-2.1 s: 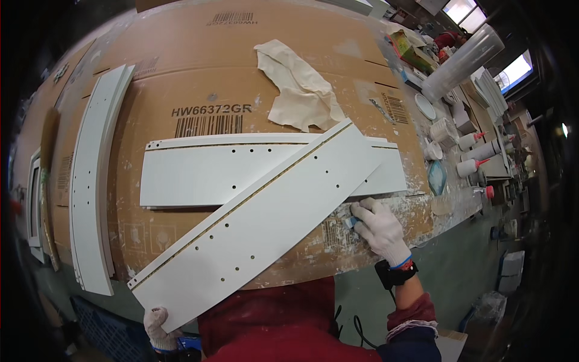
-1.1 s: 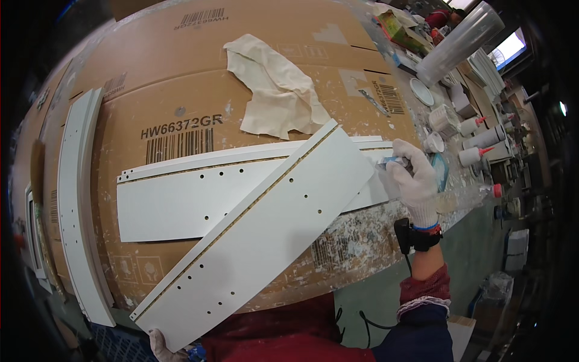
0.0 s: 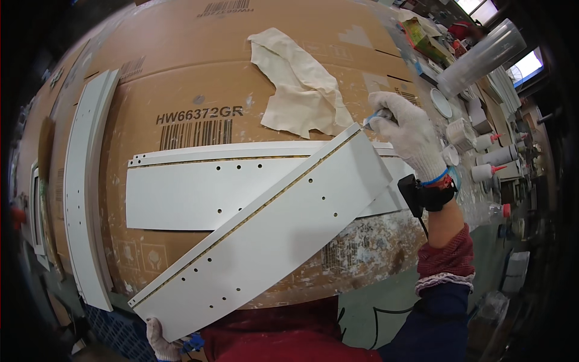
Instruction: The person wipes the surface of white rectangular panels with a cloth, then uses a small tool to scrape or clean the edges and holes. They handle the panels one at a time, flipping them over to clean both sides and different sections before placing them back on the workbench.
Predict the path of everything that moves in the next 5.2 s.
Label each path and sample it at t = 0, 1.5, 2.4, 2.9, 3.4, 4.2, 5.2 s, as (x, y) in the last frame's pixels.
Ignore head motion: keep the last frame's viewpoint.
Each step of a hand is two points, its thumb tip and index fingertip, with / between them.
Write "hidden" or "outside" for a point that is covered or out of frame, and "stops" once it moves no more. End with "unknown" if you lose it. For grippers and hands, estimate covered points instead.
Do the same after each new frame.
white rectangular panel with holes and groove: (271, 226) (265, 241) (260, 248) (260, 257) (247, 254) (260, 247) (243, 252)
small blue scraper: (374, 119) hidden (334, 147) (338, 140) (357, 123) (160, 282) (153, 287)
left hand: (149, 317)/(157, 308) (149, 318)/(160, 308) (155, 322)/(162, 314) (155, 321)/(163, 312) (168, 322)/(177, 313) (223, 310)/(224, 285) (222, 308)/(226, 286)
right hand: (375, 124)/(374, 104) (337, 160)/(321, 145) (328, 153)/(332, 138) (334, 144)/(339, 132) (354, 128)/(358, 114) (169, 281)/(146, 275) (161, 286)/(141, 279)

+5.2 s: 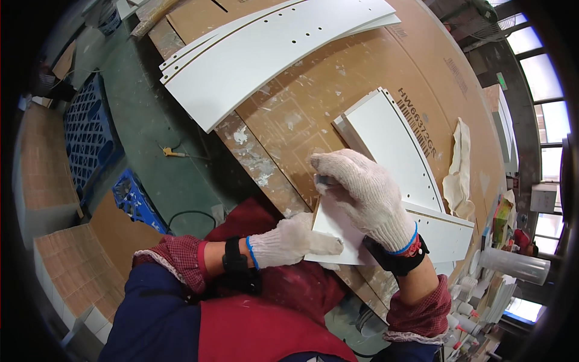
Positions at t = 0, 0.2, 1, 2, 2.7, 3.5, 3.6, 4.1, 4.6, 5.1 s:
white rectangular panel with holes and groove: (425, 235) (431, 237) (376, 230) (411, 243) (387, 202) (382, 202) (374, 202) (363, 197) (357, 194) (344, 200)
small blue scraper: (322, 180) (337, 178) (357, 183) (434, 286) (421, 277) (401, 280) (397, 281) (400, 290) stops
left hand: (339, 250)/(344, 236) (341, 248)/(347, 235) (342, 243)/(345, 234) (333, 251)/(357, 240) (274, 202)/(280, 191) (259, 207)/(270, 193) (246, 197)/(256, 184) (227, 182)/(233, 173) (220, 189)/(222, 176) (198, 183)/(199, 175)
right hand: (328, 188)/(323, 162) (338, 185)/(334, 161) (363, 190)/(365, 162) (435, 288)/(442, 280) (419, 278)/(427, 270) (398, 285)/(405, 271) (395, 288)/(401, 276) (440, 293)/(439, 290) (460, 241)/(461, 244) (458, 241)/(458, 244)

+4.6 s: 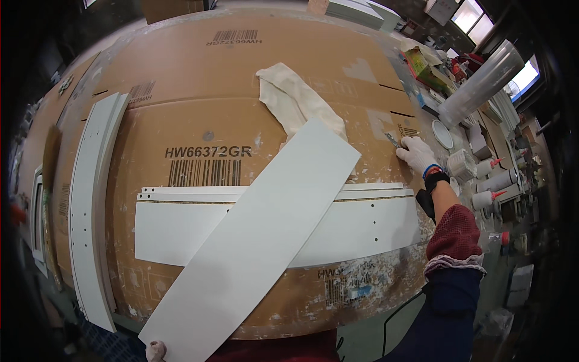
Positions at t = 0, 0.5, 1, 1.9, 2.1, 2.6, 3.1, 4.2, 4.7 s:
thin metal blade: (394, 141) (398, 144) (391, 143) (380, 165) (377, 203) (383, 226) (417, 227) (381, 194) (327, 154)
left hand: (159, 342)/(161, 328) (155, 343)/(159, 333) (150, 339)/(156, 327) (147, 328)/(155, 314) (147, 326)/(154, 314) (144, 325)/(153, 313) (144, 325)/(152, 313) (148, 330)/(156, 321) (151, 333)/(155, 332)
right hand: (400, 150)/(407, 148) (399, 151)/(403, 151) (396, 154)/(401, 157) (381, 175)/(373, 144) (379, 213)/(368, 179) (390, 232)/(380, 206) (429, 222)/(430, 215) (392, 212)/(391, 208) (341, 171)/(345, 168)

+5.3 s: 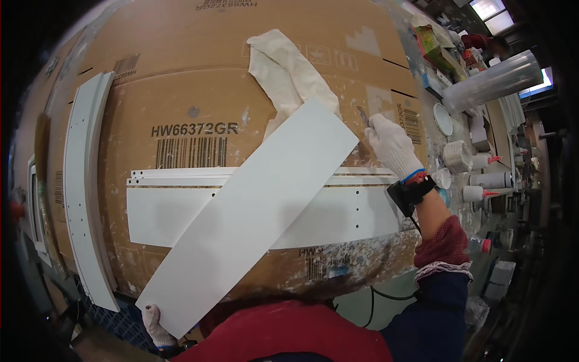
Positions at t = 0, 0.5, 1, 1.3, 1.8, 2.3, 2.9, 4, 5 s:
white rectangular panel with holes and groove: (252, 214) (252, 214) (253, 214) (252, 212) (251, 212) (252, 210) (252, 210) (255, 221) (239, 227)
thin metal blade: (364, 117) (369, 126) (360, 145) (360, 142) (359, 140) (369, 130) (356, 133) (301, 91) (280, 155)
left hand: (151, 305)/(155, 303) (152, 306)/(156, 299) (153, 306)/(156, 306) (153, 307)/(157, 305) (153, 304)/(157, 304) (153, 303)/(157, 302) (155, 304)/(158, 301) (160, 306)/(161, 298) (155, 293)/(167, 275)
right hand: (363, 133)/(369, 130) (375, 139)/(378, 133) (366, 153)/(363, 139) (366, 149)/(362, 136) (365, 146)/(362, 134) (367, 141)/(369, 130) (362, 140)/(365, 136) (307, 103)/(307, 97) (212, 288)/(202, 282)

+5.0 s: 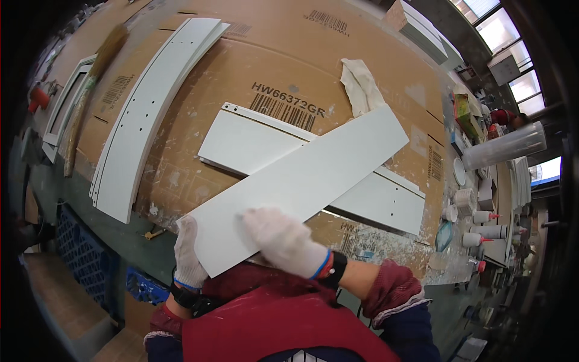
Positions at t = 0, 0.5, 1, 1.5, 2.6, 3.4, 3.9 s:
white rectangular panel with holes and groove: (303, 186) (288, 201) (265, 209) (268, 210) (269, 210) (251, 219) (293, 196)
thin metal blade: (354, 141) (340, 164) (275, 219) (232, 268) hidden (291, 203) hidden
left hand: (185, 219)/(204, 209) (188, 213)/(225, 202) (178, 210)/(231, 198) (185, 211)/(224, 198) (187, 212)/(226, 199) (187, 220)/(228, 204) (258, 271)/(257, 249)
right hand: (260, 228)/(253, 218) (342, 174)/(344, 165) (276, 237)/(272, 224) (241, 275)/(234, 262) (232, 287)/(222, 274) (292, 220)/(295, 211) (235, 203)/(237, 195)

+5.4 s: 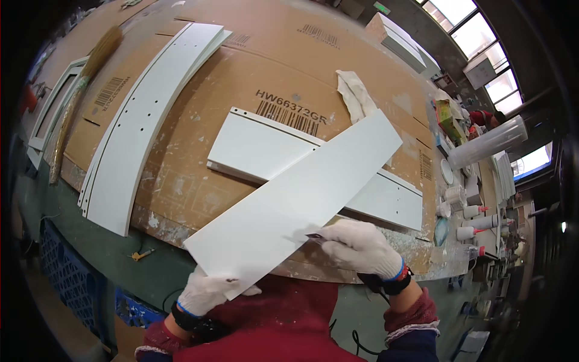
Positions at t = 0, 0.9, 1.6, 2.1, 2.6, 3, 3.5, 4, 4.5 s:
white rectangular panel with holes and groove: (303, 197) (295, 196) (298, 205) (303, 211) (299, 209) (301, 201) (297, 199) (294, 194) (290, 195)
small blue scraper: hidden (373, 254) (393, 108) (384, 110) (389, 112) (392, 109) (409, 141) (372, 235) hidden
left hand: (239, 287)/(242, 253) (181, 279)/(188, 277) (184, 284)/(194, 280) (181, 288)/(187, 281) (182, 285)/(188, 284) (184, 278)/(193, 278) (183, 279)/(194, 278) (182, 275)/(193, 275) (189, 275)/(197, 277)
right hand: (328, 248)/(318, 233) (377, 259)/(379, 245) (397, 110)/(396, 103) (390, 107)/(387, 100) (393, 109)/(392, 104) (396, 112)/(394, 104) (421, 145)/(417, 137) (380, 240)/(376, 225) (362, 216)/(353, 196)

